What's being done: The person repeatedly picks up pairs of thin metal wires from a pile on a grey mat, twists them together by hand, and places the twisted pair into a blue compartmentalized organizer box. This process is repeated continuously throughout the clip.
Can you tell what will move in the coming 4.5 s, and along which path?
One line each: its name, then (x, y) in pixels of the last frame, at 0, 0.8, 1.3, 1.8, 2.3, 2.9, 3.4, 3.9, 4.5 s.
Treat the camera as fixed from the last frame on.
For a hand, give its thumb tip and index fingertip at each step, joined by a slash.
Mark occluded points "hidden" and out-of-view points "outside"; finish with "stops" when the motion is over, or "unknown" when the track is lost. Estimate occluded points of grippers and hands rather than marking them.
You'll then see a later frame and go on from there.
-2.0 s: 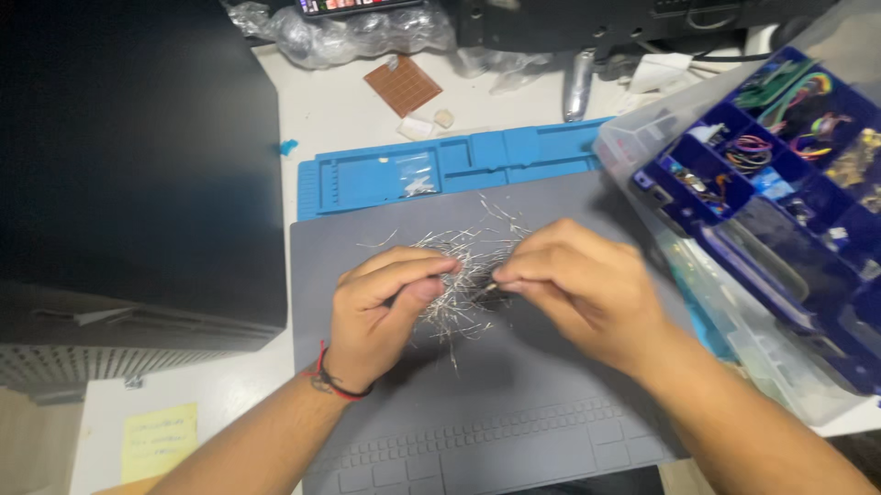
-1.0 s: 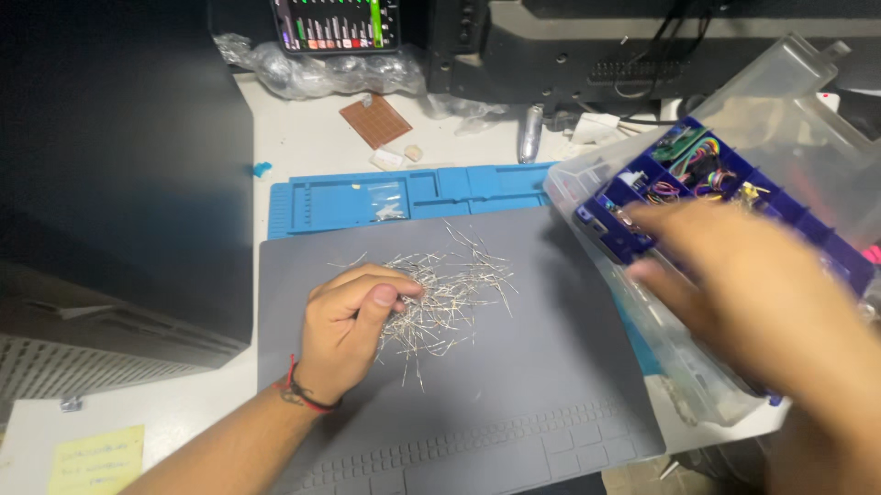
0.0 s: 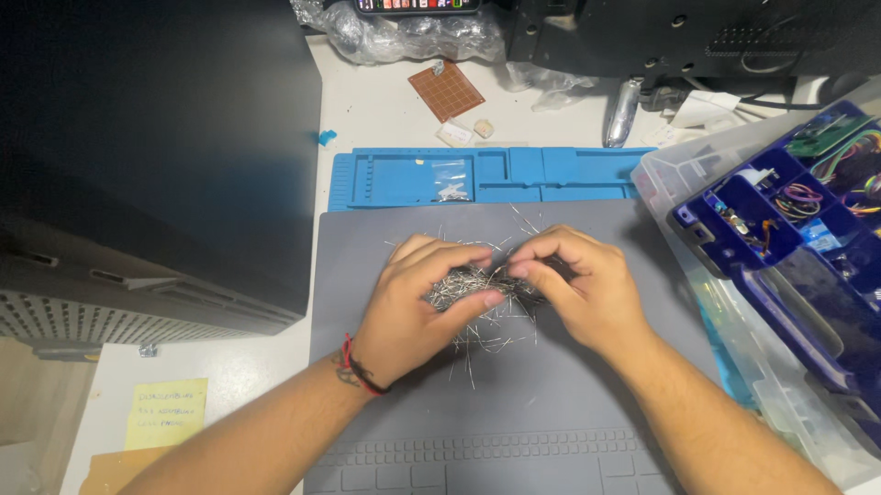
thin silver wire: (505, 272) (496, 290) (496, 282) (501, 283) (500, 287) stops
left hand: (494, 293)/(492, 249) (490, 296)/(500, 292) (481, 286)/(496, 282) (486, 287)/(495, 285) (489, 294)/(493, 291) (487, 294)/(493, 290) (488, 295)/(496, 296) (486, 296)/(500, 295) (488, 293)/(497, 288)
right hand: (511, 268)/(516, 268) (500, 284)/(505, 285) (503, 276)/(499, 278) (512, 272)/(506, 280) (509, 281)/(513, 280) (511, 279)/(515, 280) (510, 285)/(511, 291) (502, 302)/(509, 303) (507, 290)/(512, 297)

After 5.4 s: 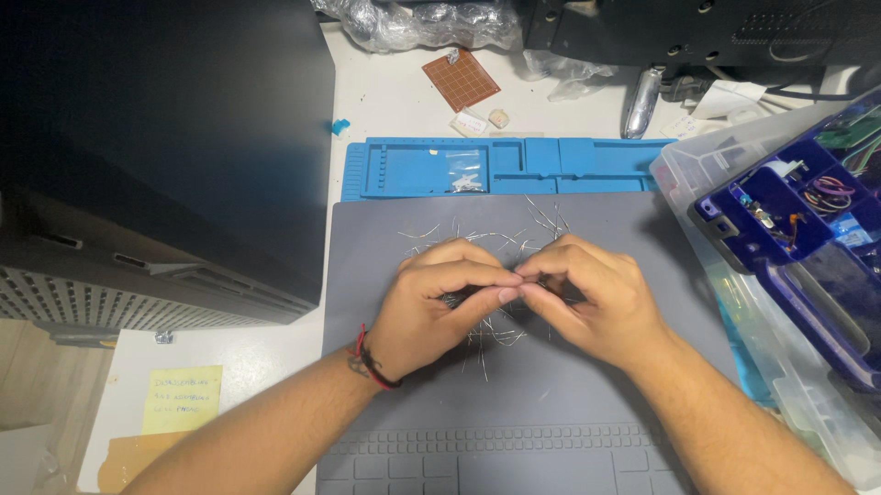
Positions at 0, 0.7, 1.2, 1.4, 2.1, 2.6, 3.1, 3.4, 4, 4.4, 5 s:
thin silver wire: (522, 285) (521, 283) (521, 282) (523, 280) outside hidden hidden hidden hidden hidden hidden
left hand: (510, 288)/(519, 283) (506, 281)/(517, 278) (507, 286)/(517, 281) (507, 288)/(513, 281) (489, 269)/(498, 258) (471, 260)/(491, 249) (441, 258)/(472, 227) (444, 258)/(474, 229) (493, 267)/(506, 253) (496, 268)/(507, 257) (501, 277)/(511, 259)
right hand: (519, 281)/(524, 275) (520, 281)/(525, 280) (522, 280)/(527, 281) (528, 273)/(534, 277) outside outside (473, 314)/(470, 266) (490, 286)/(494, 283) (516, 255)/(514, 249) (515, 263)/(522, 231) (514, 265)/(533, 223)

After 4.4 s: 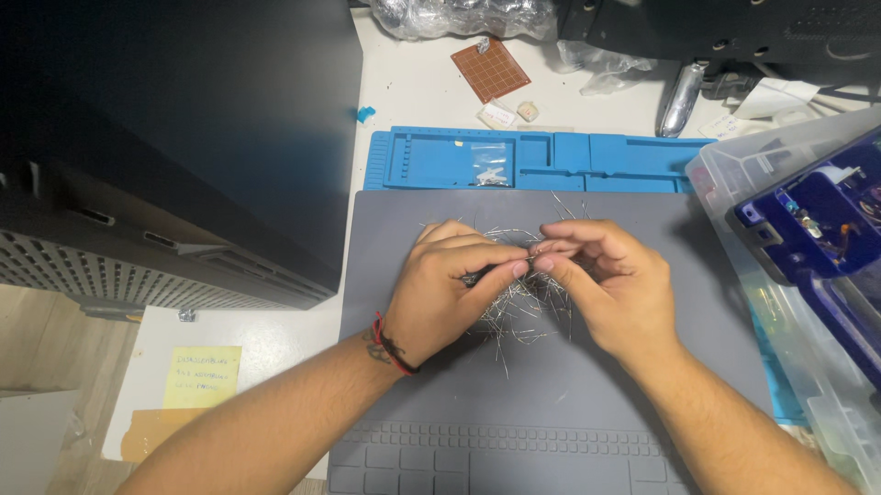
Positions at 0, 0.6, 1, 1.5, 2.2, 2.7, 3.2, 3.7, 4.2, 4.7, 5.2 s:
thin silver wire: (534, 256) (532, 266) (527, 261) (527, 265) (532, 258) (532, 264) (529, 273) (532, 267) (533, 270) stops
left hand: (518, 264)/(530, 255) (524, 274)/(535, 256) (518, 263)/(527, 256) (519, 267)/(526, 259) (519, 267)/(529, 253) (515, 262)/(521, 259) (518, 268)/(524, 266) (529, 279)/(531, 249) (527, 277)/(535, 261) (520, 270)/(532, 265) (526, 275)/(534, 263)
right hand: (538, 261)/(546, 228) (537, 263)/(559, 220) (528, 265)/(531, 254) (532, 266)/(531, 263) (540, 254)/(541, 256) (539, 261)/(544, 260) (532, 267)/(536, 269) (540, 262)/(544, 260) (537, 267)/(543, 261) (537, 268)/(549, 265) (539, 267)/(555, 266)

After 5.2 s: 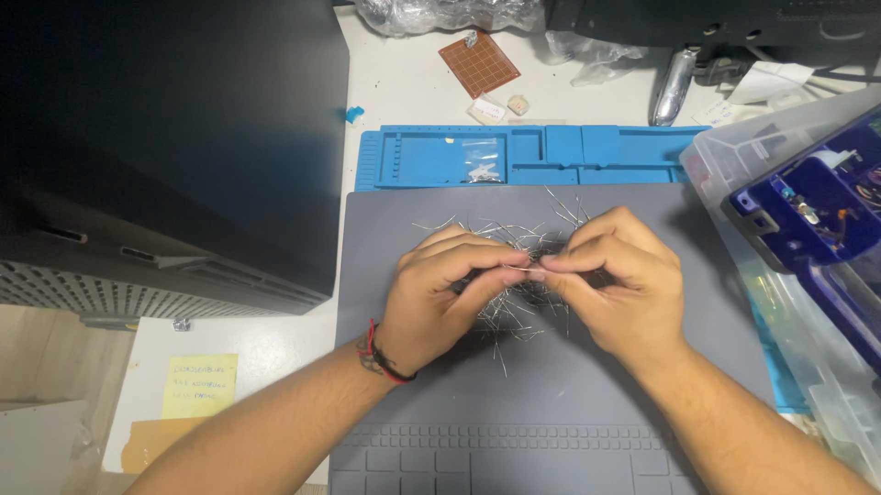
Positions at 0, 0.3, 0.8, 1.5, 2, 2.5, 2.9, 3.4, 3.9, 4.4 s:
thin silver wire: (531, 269) (540, 270) (528, 268) (577, 243) (544, 239) (546, 234) (563, 220) hidden hidden hidden
left hand: (519, 273)/(527, 261) (515, 267)/(523, 260) (516, 266)/(523, 256) (514, 286)/(522, 256) (502, 268)/(505, 267) (512, 287)/(514, 283) (512, 271)/(520, 269) (517, 275)/(519, 281) stops
right hand: (533, 264)/(548, 263) (522, 270)/(533, 254) (528, 266)/(527, 265) (576, 239)/(587, 245) (547, 242)/(550, 234) (547, 236)/(549, 232) (568, 220)/(561, 221) outside outside (542, 279)/(562, 281)

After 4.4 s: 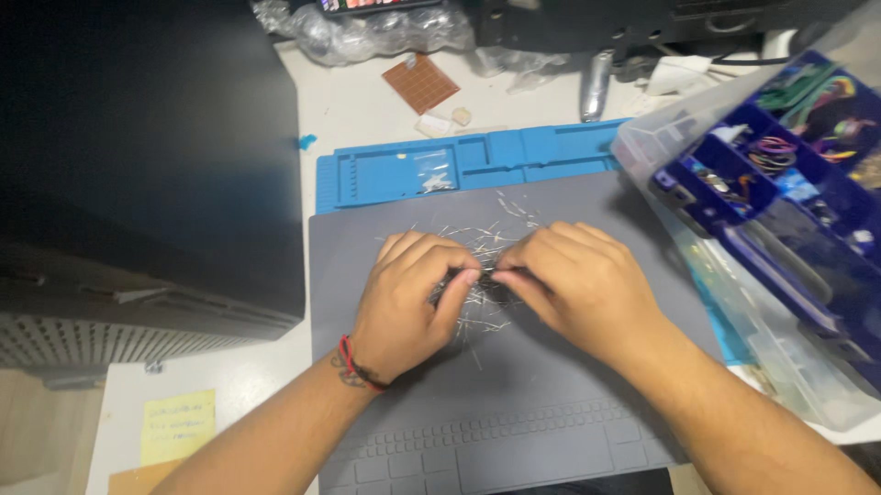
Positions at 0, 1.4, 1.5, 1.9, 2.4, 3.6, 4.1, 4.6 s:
left hand: (471, 267)/(470, 275) (487, 283)/(496, 274) (480, 277)/(489, 268) (475, 271)/(482, 267) (473, 269)/(481, 267) (473, 268)/(482, 264) (464, 258)/(465, 228) (486, 281)/(488, 265)
right hand: (495, 271)/(514, 270) (497, 280)/(513, 272) (497, 277)/(515, 274) (499, 264)/(513, 275) (500, 265)/(513, 278) (506, 267)/(522, 269) (505, 279)/(522, 277) (492, 286)/(491, 278)

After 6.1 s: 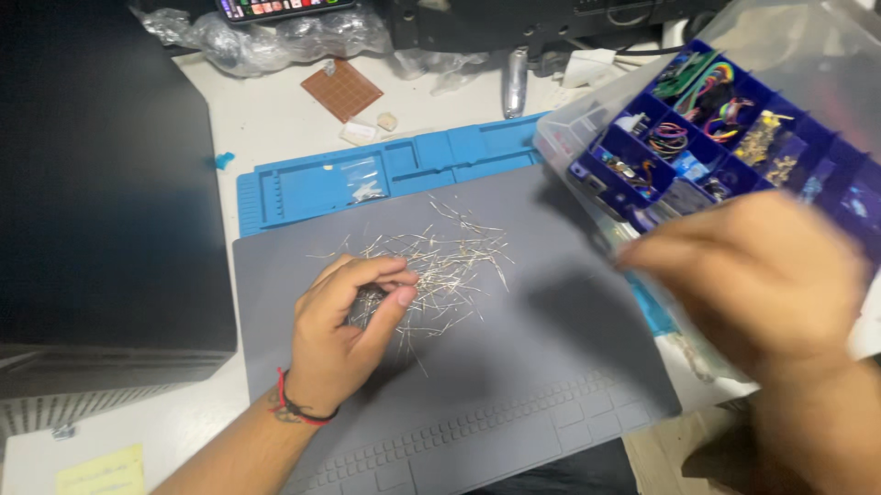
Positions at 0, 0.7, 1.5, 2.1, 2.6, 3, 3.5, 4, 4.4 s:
thin silver wire: hidden hidden hidden (427, 260) (422, 273) (412, 270) (417, 278) stops
left hand: (411, 291)/(402, 267) (417, 299)/(418, 289) (364, 293)/(381, 233) (416, 297)/(414, 266) (417, 288)/(419, 281) (404, 275)/(405, 267) (407, 288)/(418, 283) (406, 280)/(415, 270) (408, 279)/(412, 265)
right hand: (652, 255)/(625, 252) (788, 138)/(778, 107) (409, 322)/(405, 272) (434, 264)/(425, 244) (430, 267)/(432, 246) (415, 269)/(411, 250) (420, 273)/(422, 273) (457, 237)/(448, 222) (416, 292)/(420, 260)

